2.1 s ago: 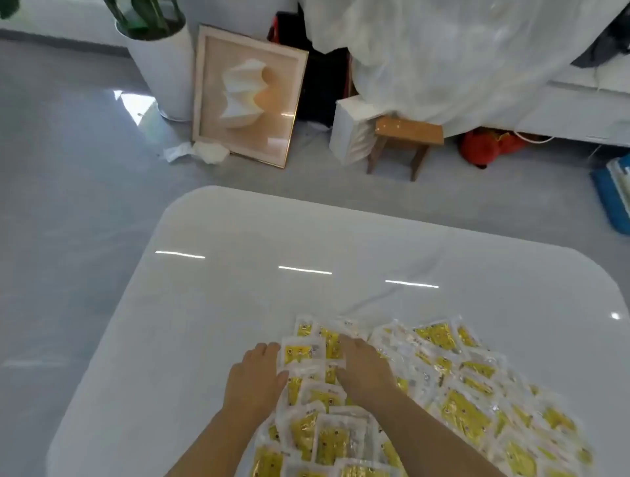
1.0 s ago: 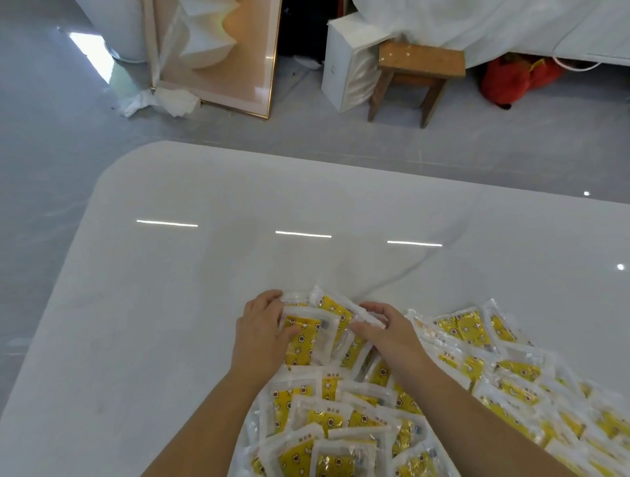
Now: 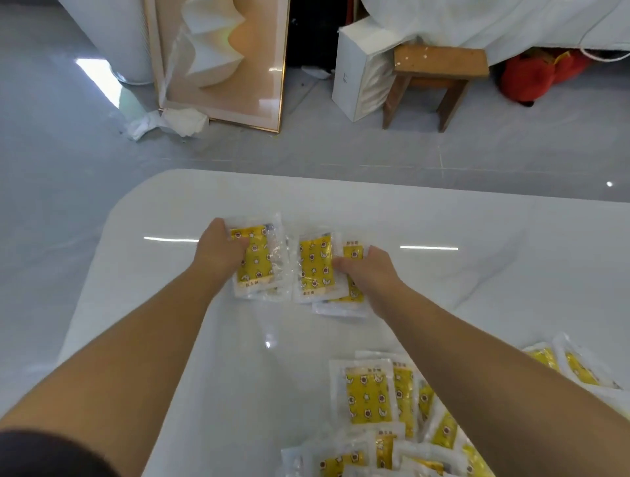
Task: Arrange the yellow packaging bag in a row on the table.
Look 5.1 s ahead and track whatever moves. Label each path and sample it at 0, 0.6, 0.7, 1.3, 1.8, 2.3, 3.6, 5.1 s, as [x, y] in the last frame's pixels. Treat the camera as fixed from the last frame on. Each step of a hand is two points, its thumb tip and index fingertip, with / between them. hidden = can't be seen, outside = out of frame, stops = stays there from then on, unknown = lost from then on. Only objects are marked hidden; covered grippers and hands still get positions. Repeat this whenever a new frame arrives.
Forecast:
bunch of yellow packets: [258, 256] [242, 241] [240, 246] [227, 239] stops
bunch of yellow packets: [327, 268] [323, 257] [328, 253] [403, 243] stops
bunch of yellow packets: hidden hidden hidden [340, 473] outside [318, 467] [299, 239] [293, 235]
yellow packet: [366, 393] [366, 393] [366, 393] [366, 393] [362, 412] [370, 405] [358, 240] [367, 237]
left hand: [243, 234]/[238, 229] [268, 263]/[250, 220] [289, 303]/[281, 261] [331, 447]/[309, 407] [318, 462]/[304, 470] [295, 444]/[298, 431] [299, 205]/[274, 202] [489, 435]/[468, 380]
right hand: [332, 263]/[334, 260] [349, 267]/[356, 221] [323, 298]/[316, 254] [366, 404]/[368, 353] [378, 397]/[381, 394] [376, 397]/[378, 381] [361, 218]/[374, 207] [562, 403]/[548, 366]

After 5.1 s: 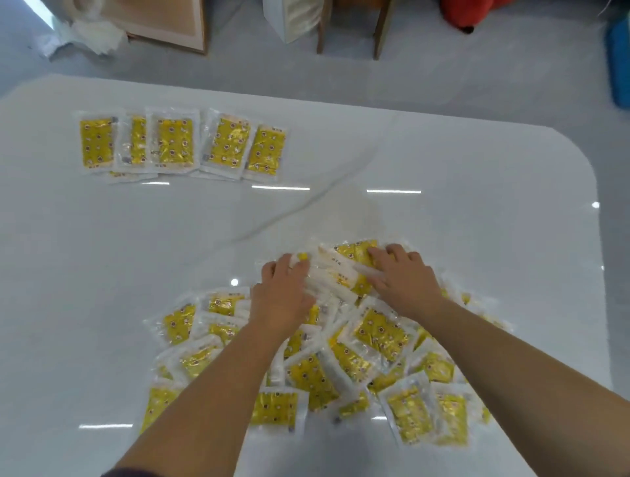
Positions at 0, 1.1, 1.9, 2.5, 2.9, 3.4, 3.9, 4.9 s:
bunch of yellow packets: [340, 270] [295, 322] [282, 332] [234, 320] [266, 280] [329, 184] [330, 162] [335, 160]
bunch of yellow packets: hidden [173, 332] [177, 322] [177, 314] [218, 262] [272, 174] [281, 152] [287, 150]
left hand: [310, 294]/[305, 258] [279, 280]/[260, 300] [205, 337]/[197, 320] [178, 268]/[167, 286] [219, 255]/[230, 253] [271, 161]/[248, 158] [260, 134]/[247, 121] [182, 394]/[172, 356]
right hand: [370, 271]/[372, 248] [298, 334]/[307, 297] [281, 336]/[285, 336] [230, 320]/[232, 319] [263, 287]/[261, 278] [322, 182]/[330, 181] [341, 155]/[359, 148] [258, 369]/[248, 336]

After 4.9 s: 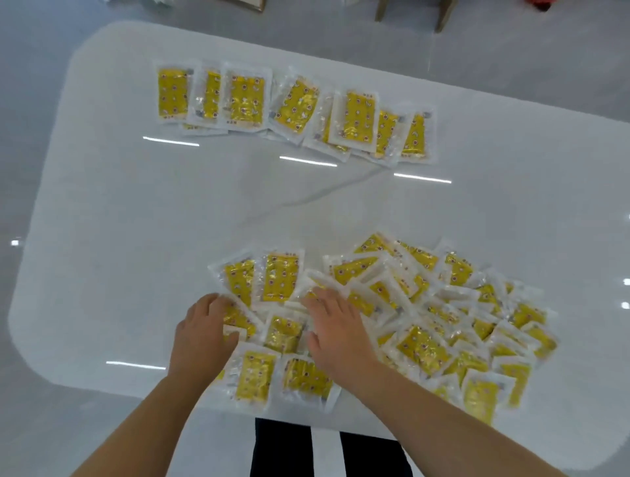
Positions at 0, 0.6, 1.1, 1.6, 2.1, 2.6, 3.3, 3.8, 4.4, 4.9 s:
bunch of yellow packets: [236, 325] [228, 327] [214, 316] [279, 275] [263, 275] [349, 180] [429, 131] [434, 129] stops
bunch of yellow packets: [241, 278] [241, 278] [241, 278] [238, 279] [222, 288] [310, 180] [369, 128] stops
left hand: [236, 337]/[228, 303] [223, 319]/[209, 308] [208, 279]/[204, 283] [229, 275]/[211, 265] [216, 260]/[216, 262] [315, 170]/[304, 166] [343, 83]/[334, 102] [288, 61]/[286, 75] [283, 127]/[284, 97] [316, 270]/[317, 250]
right hand: [311, 323]/[302, 293] [262, 319]/[258, 292] [210, 319]/[229, 288] [277, 272]/[287, 274] [255, 271]/[268, 263] [359, 182]/[361, 177] [465, 115]/[460, 127] [422, 147]/[427, 115] [325, 152]/[333, 118] [368, 267]/[370, 239]

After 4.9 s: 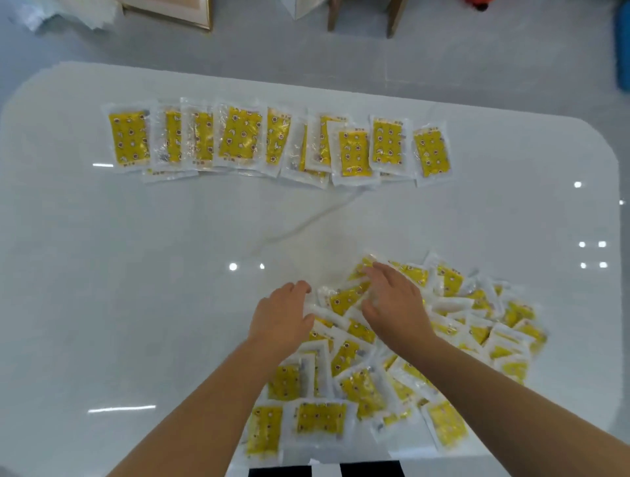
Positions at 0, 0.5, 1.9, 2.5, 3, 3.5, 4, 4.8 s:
bunch of yellow packets: [317, 332] [316, 333] [280, 314] [353, 169] [337, 149] stops
bunch of yellow packets: [349, 298] [367, 310] [346, 317] [423, 165] [413, 154] [418, 151] stops
bunch of yellow packets: [321, 418] [321, 418] [321, 418] [321, 418] [321, 418] [321, 418] [321, 418] [309, 427]
left hand: [314, 307]/[311, 284] [306, 315]/[303, 317] [269, 287]/[269, 288] [339, 137]/[343, 137] [327, 119]/[327, 99] [357, 167]/[351, 129] [291, 341]/[286, 308] [248, 424]/[258, 407]
right hand: [366, 297]/[364, 266] [379, 338]/[368, 302] [353, 314]/[349, 303] [428, 153]/[433, 153] [450, 141]/[438, 150] [415, 183]/[421, 151] [362, 335]/[351, 302] [326, 430]/[318, 412]

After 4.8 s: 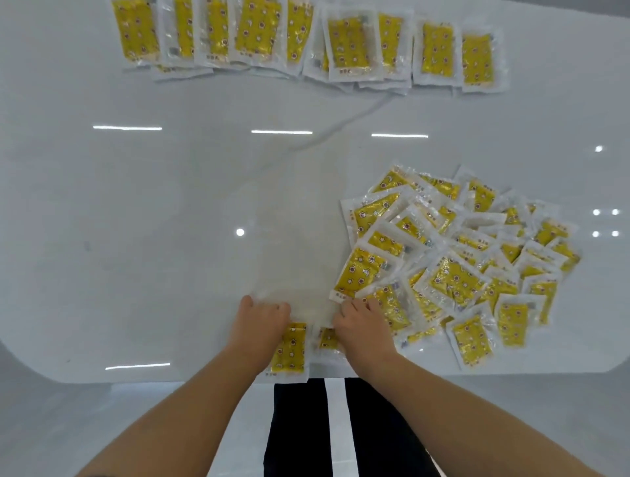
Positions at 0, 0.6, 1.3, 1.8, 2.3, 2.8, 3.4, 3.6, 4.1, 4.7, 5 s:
bunch of yellow packets: [288, 347] [355, 285] [304, 227] [162, 56] [156, 27] [203, 12] [200, 15] [193, 14] stops
bunch of yellow packets: [332, 339] [411, 242] [399, 190] [262, 20] outside [301, 19] [289, 23] [289, 33] stops
bunch of yellow packets: hidden hidden hidden [395, 243] [395, 243] [395, 243] [395, 243] [395, 243] [395, 243] [410, 237] [384, 238]
bunch of yellow packets: hidden hidden hidden hidden hidden hidden hidden hidden [409, 211] [409, 211] [397, 206]
left hand: [271, 336]/[281, 319] [353, 267]/[350, 265] [294, 200]/[298, 200] [143, 25]/[140, 8] outside outside [201, 46]/outside [229, 68]/[224, 1] [393, 232]/[375, 197] [400, 232]/[394, 222] [375, 232]/[371, 235]
right hand: [349, 342]/[342, 326] [412, 245]/[420, 235] [393, 185]/[390, 172] [245, 2]/[249, 0] outside [293, 1]/[305, 1] [269, 60]/[268, 16] [288, 72]/[288, 33] [459, 218]/[449, 198] [448, 205]/[444, 188] [429, 183]/[428, 168]

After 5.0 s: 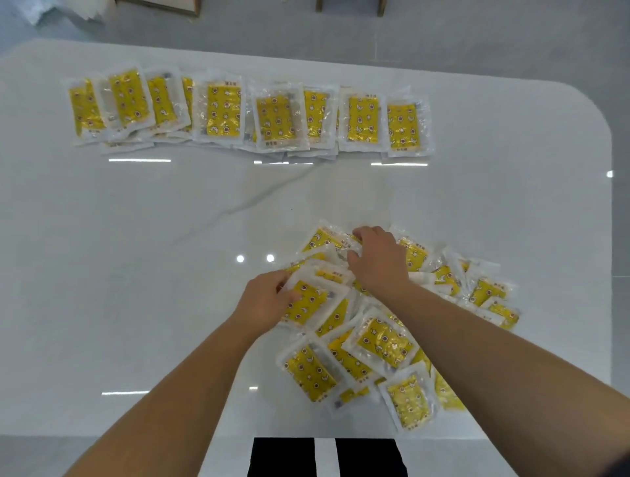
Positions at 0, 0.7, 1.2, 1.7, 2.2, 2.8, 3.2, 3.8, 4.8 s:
bunch of yellow packets: [307, 299] [232, 301] [250, 293] [250, 292] [305, 182] [311, 120] [361, 117] [349, 114] [349, 114]
bunch of yellow packets: [335, 261] [303, 276] [295, 274] [294, 257] [381, 171] [402, 118] [430, 128] [433, 125] [433, 125]
yellow packet: hidden hidden [334, 265] [334, 265] [334, 265] [334, 265] [334, 265] [334, 265] [269, 276]
bunch of yellow packets: hidden hidden [368, 246] [368, 246] [368, 246] [368, 246] [368, 246] [368, 246] [353, 258]
left hand: [297, 293]/[293, 296] [221, 291]/[230, 287] [235, 291]/[240, 285] [235, 289]/[240, 283] [291, 177]/[299, 168] [283, 104]/[290, 109] [347, 103]/[355, 107] [328, 252]/[315, 241] [275, 277]/[263, 275]
right hand: [353, 245]/[355, 228] [335, 237]/[332, 239] [286, 266]/[296, 267] [291, 257]/[292, 254] [389, 163]/[390, 157] [433, 97]/[436, 111] [461, 104]/[460, 117] [410, 222]/[403, 202] [356, 254]/[363, 256]

